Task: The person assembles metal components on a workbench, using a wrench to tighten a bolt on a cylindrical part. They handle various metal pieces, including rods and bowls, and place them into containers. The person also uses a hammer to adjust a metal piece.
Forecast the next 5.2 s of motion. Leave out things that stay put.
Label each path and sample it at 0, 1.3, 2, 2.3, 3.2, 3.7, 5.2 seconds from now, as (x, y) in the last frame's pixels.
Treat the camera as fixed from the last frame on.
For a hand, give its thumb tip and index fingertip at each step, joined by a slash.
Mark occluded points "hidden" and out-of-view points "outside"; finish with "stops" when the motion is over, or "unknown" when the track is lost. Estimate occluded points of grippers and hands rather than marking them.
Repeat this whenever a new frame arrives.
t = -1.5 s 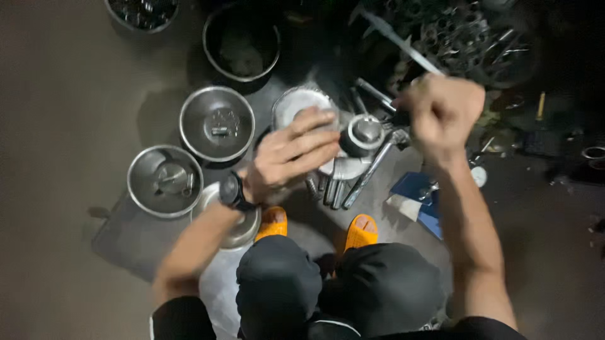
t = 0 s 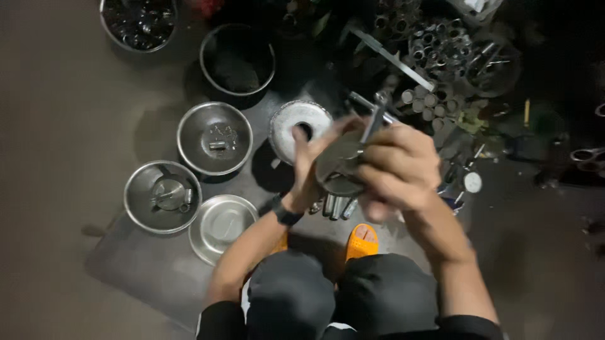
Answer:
crankshaft half (steel disc with shaft): (342, 165) (319, 178) (288, 190) (284, 172) (314, 194) (304, 193) (286, 199)
steel connecting rod: (372, 127) hidden (336, 182) (336, 178) (336, 164) (324, 182) (300, 128)
left hand: (305, 126)/(360, 120) (285, 175)/(281, 164) (274, 172)/(283, 165) (292, 158)/(289, 156) (294, 177)/(312, 169) (293, 169)/(296, 160) (258, 175)/(275, 161)
right hand: (363, 220)/(355, 181) (262, 198)/(261, 184) (342, 166)/(329, 145) (316, 218)/(290, 205) (322, 132)/(303, 116) (279, 153)/(266, 144) (289, 197)/(278, 150)

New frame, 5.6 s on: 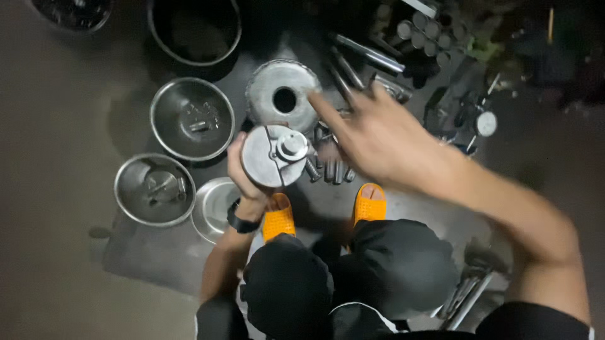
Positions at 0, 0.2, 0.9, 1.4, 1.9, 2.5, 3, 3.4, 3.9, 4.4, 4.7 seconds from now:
crankshaft half (steel disc with shaft): (274, 156) (286, 162) (301, 176) (309, 185) (314, 140) (319, 199) (282, 200) (287, 196) (298, 193) (301, 196) (301, 199)
steel connecting rod: hidden hidden hidden hidden hidden (338, 174) (282, 167) (289, 164) (303, 157) (310, 157) (309, 159)
short steel punch rod: hidden hidden hidden hidden hidden (336, 148) (329, 147) (333, 154) (326, 172) (313, 170) (311, 169)
left hand: (243, 141)/(259, 134) (255, 144)/(267, 142) (300, 186)/(310, 153) (301, 194)/(318, 166) (297, 131)/(327, 94) (333, 192)/(317, 191) (283, 193)/(281, 196) (294, 188)/(291, 190) (307, 186)/(302, 182) (308, 189)/(302, 188) (307, 188)/(303, 187)
right hand: (309, 167)/(295, 109) (291, 158)/(270, 103) (314, 195)/(313, 163) (324, 198)/(322, 171) (348, 135)/(374, 148) (342, 162)/(351, 168) (319, 170)/(323, 170) (342, 167)/(350, 169) (332, 194)/(326, 171) (325, 184)/(311, 176) (326, 183)/(311, 175)

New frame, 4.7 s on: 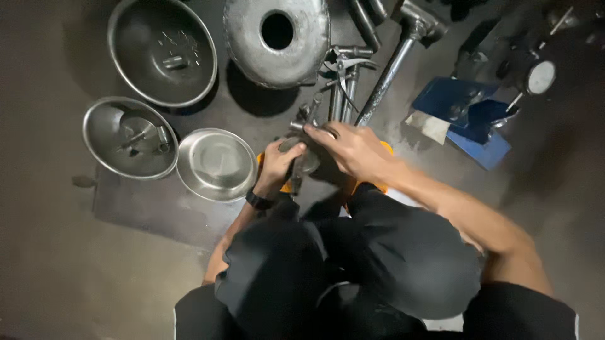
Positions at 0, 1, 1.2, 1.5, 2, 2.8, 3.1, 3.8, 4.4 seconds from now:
crankshaft half (steel disc with shaft): (300, 159) (301, 157) (297, 161) (294, 159) (306, 169) (338, 143) (313, 125) (318, 139) (312, 126)
steel connecting rod: (311, 111) (307, 113) (313, 119) (330, 127) (305, 123) (346, 94) (282, 81) (307, 97) (348, 104)
short steel punch rod: (310, 129) (310, 129) (345, 118) (323, 99) (315, 103) (297, 110) hidden hidden hidden
left hand: (307, 147)/(303, 145) (312, 149)/(304, 146) (307, 156)/(299, 136) (307, 167)/(289, 132) (329, 189)/(316, 128) (270, 133)/(330, 123) (261, 88)/(303, 110) (277, 94)/(322, 166) (270, 103)/(317, 135)
right hand: (328, 147)/(310, 136) (330, 147)/(312, 135) (341, 130)/(342, 111) (329, 115)/(330, 97) (359, 154)/(347, 121) (340, 197)/(342, 161) (354, 169)/(351, 157) (330, 68)/(289, 81) (347, 132)/(331, 94)

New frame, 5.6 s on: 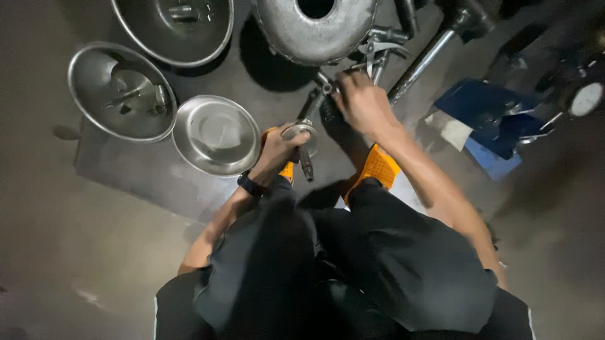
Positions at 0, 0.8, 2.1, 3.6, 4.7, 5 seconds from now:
crankshaft half (steel disc with shaft): (301, 141) (311, 136) (318, 143) outside (328, 0) (328, 0)
steel connecting rod: (315, 102) (335, 94) (341, 95) (387, 24) (376, 14) (378, 19)
short steel punch rod: (329, 85) (335, 117) (335, 119) (336, 95) stops
left hand: (314, 142)/(308, 136) (329, 136)/(322, 134) (330, 139)/(324, 129) (354, 21)/outside (348, 20)/outside (346, 19)/outside
right hand: (337, 100)/(343, 89) (348, 139)/(342, 126) (349, 135)/(343, 126) (403, 30)/outside (365, 11)/outside (365, 14)/outside

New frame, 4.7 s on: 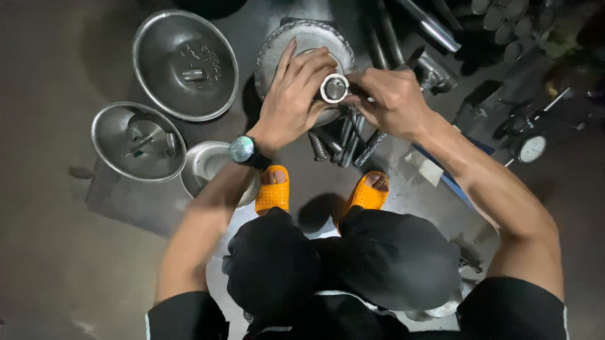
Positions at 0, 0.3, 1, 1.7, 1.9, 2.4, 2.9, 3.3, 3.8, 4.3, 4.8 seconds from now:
crankshaft half (steel disc with shaft): (317, 77) (317, 77) (317, 77) (317, 77) (317, 77) (297, 85) (298, 169) (117, 276) (75, 280) (118, 253) (122, 250)
steel connecting rod: (355, 91) (358, 91) (397, 86) (322, 169) (320, 178) stops
left hand: (332, 101)/(335, 77) (331, 101)/(334, 79) (319, 104)/(333, 79) (275, 162)/(267, 152) (261, 184)/(256, 174) (282, 185)/(284, 176) (278, 219)/(278, 154) (36, 317)/(10, 300) (0, 332)/outside (70, 282)/(75, 247) (72, 272)/(80, 239)
right hand: (345, 99)/(347, 85) (345, 101)/(348, 86) (380, 125)/(369, 91) (323, 180)/(329, 171) (313, 152)/(316, 89) (307, 128)/(292, 71) (294, 246)/(273, 165) outside/(48, 273) (121, 307)/(86, 264) (211, 201)/(201, 195) (212, 208)/(210, 195)

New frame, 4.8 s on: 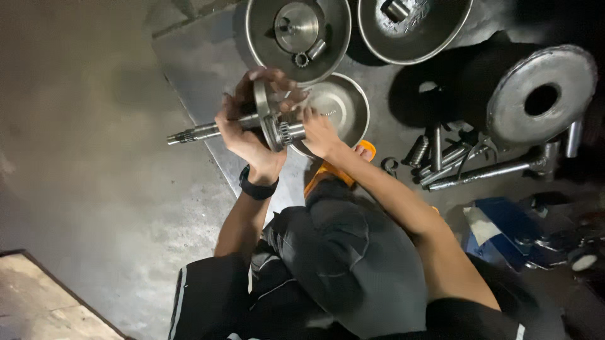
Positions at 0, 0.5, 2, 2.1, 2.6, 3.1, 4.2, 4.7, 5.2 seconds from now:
crankshaft half (steel disc with shaft): (267, 117) (326, 78) (353, 83) (353, 83) (336, 86) (348, 87) (360, 108) (384, 114) (392, 107)
left hand: (223, 102)/(262, 74) (288, 55)/(329, 29) (327, 55)/(369, 43) (339, 59)/(379, 49) (316, 66)/(342, 44) (326, 66)/(358, 54) (354, 89)/(377, 59) (378, 93)/(401, 81) (389, 85)/(412, 77)
right hand: (297, 135)/(301, 120) (377, 118)/(379, 109) (366, 114)/(371, 103) (365, 117)/(374, 104) (367, 119)/(374, 103) (418, 89)/(406, 90) (418, 161)/(428, 153) (397, 168)/(401, 164) (460, 156)/(507, 139)

